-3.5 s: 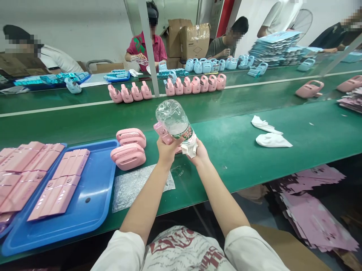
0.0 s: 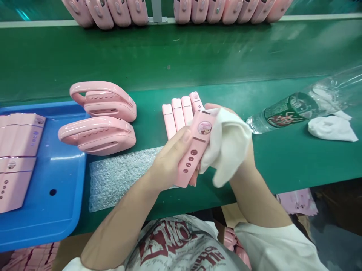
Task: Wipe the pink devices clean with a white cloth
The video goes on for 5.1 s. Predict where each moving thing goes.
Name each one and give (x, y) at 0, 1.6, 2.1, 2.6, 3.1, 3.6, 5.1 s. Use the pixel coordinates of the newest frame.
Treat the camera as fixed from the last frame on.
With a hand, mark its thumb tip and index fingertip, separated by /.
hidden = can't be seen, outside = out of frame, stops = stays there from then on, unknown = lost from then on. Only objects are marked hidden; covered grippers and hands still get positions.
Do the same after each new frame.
white cloth: (227, 143) (227, 126) (223, 125) (220, 124) (268, 96) (243, 114) (198, 124)
pink stick-shaped device: (195, 148) (194, 146) (193, 144) (189, 139) (217, 135) (212, 114) (212, 114)
pink stick-shaped device: (18, 183) (18, 183) (18, 183) (18, 183) (18, 183) (18, 183) (184, 139)
left hand: (192, 130)/(209, 145) (184, 124)/(204, 138) (184, 116)/(210, 149) (178, 116)/(190, 131) (235, 119)/(229, 109) (163, 128)/(165, 125) (186, 153)/(182, 137)
right hand: (208, 127)/(204, 113) (216, 124)/(207, 121) unknown

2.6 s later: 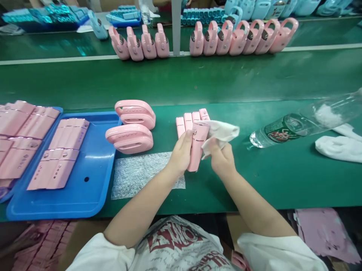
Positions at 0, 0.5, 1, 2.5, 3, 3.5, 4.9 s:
white cloth: (222, 133) (263, 115) (243, 127) (206, 132) (185, 142) (218, 124) (184, 142)
pink stick-shaped device: (197, 146) (224, 148) (219, 130) stops
pink stick-shaped device: (64, 169) (64, 169) (64, 169) (194, 145) (178, 166) (185, 159) (175, 162)
left hand: (191, 126)/(199, 138) (238, 132)/(233, 123) (179, 134)/(180, 132) (194, 154)/(192, 143) (156, 147)/(190, 144) (186, 149)/(187, 152) (182, 145)/(188, 147)
right hand: (202, 139)/(202, 153) (267, 116)/(258, 117) (243, 126)/(247, 123) (209, 138)/(197, 128) (183, 169)/(172, 154) (233, 125)/(220, 116) (193, 158)/(181, 149)

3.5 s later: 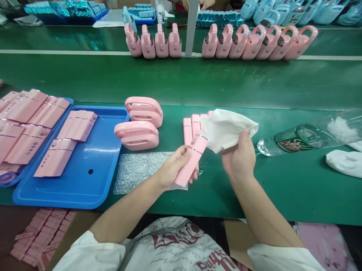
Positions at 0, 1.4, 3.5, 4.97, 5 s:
white cloth: (227, 128) (191, 144) (247, 129) (223, 144) (222, 144)
pink stick-shaped device: (191, 160) (180, 163) (238, 130) stops
pink stick-shaped device: (60, 157) (60, 157) (72, 151) (187, 154) (188, 154)
left hand: (195, 150)/(194, 153) (188, 146)/(194, 149) (61, 161)/(59, 152) (188, 148)/(192, 150) (187, 147)/(192, 150)
right hand: (243, 130)/(230, 120) (200, 160)/(188, 150) (255, 120)/(245, 125) unknown

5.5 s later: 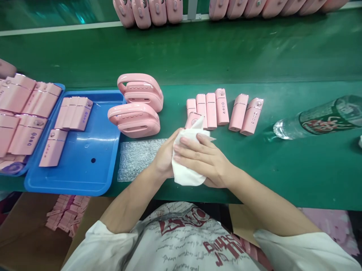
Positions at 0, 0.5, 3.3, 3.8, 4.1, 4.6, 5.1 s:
white cloth: (189, 158) (241, 115) (197, 133) (260, 105) (252, 110) (251, 113) (225, 119)
pink stick-shaped device: (192, 124) (190, 144) (187, 150) (214, 141) (214, 101) (212, 117) (212, 117)
pink stick-shaped device: (53, 148) (53, 148) (53, 148) (53, 148) (53, 148) (60, 148) (133, 125)
left hand: (187, 129)/(192, 136) (191, 132)/(194, 140) (183, 124)/(195, 139) (222, 153)/(220, 120) (227, 117)/(222, 103) (30, 146)/(17, 160) (57, 145)/(113, 140)
right hand: (195, 158)/(179, 148) (259, 102)/(245, 100) (196, 148)/(190, 129) (285, 95)/(266, 101) (268, 100)/(264, 106) (261, 105)/(262, 108) (238, 103)/(231, 107)

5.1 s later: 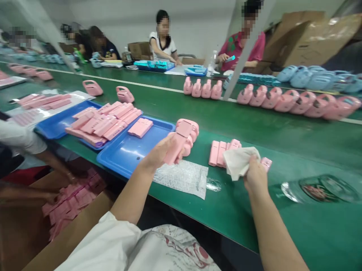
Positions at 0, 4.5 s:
pink stick-shaped device: (177, 143) (213, 169)
left hand: (179, 137)/(184, 143) (214, 157)/(222, 166)
right hand: (250, 152)/(245, 154) (230, 167)/(224, 155)

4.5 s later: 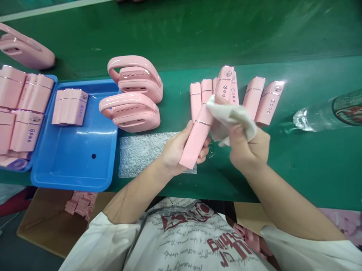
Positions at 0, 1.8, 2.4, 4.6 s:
white cloth: (231, 120) (256, 104) (242, 105) (189, 158)
pink stick-shaped device: (197, 136) (249, 146) stops
pink stick-shaped device: (78, 107) (17, 114) (208, 134) (203, 122)
left hand: (192, 120)/(207, 134) (39, 126)/(37, 122) (179, 120)/(213, 139) (174, 115)/(204, 141)
right hand: (223, 138)/(206, 119) (280, 81)/(260, 92) (235, 118)/(222, 102) (198, 170)/(176, 165)

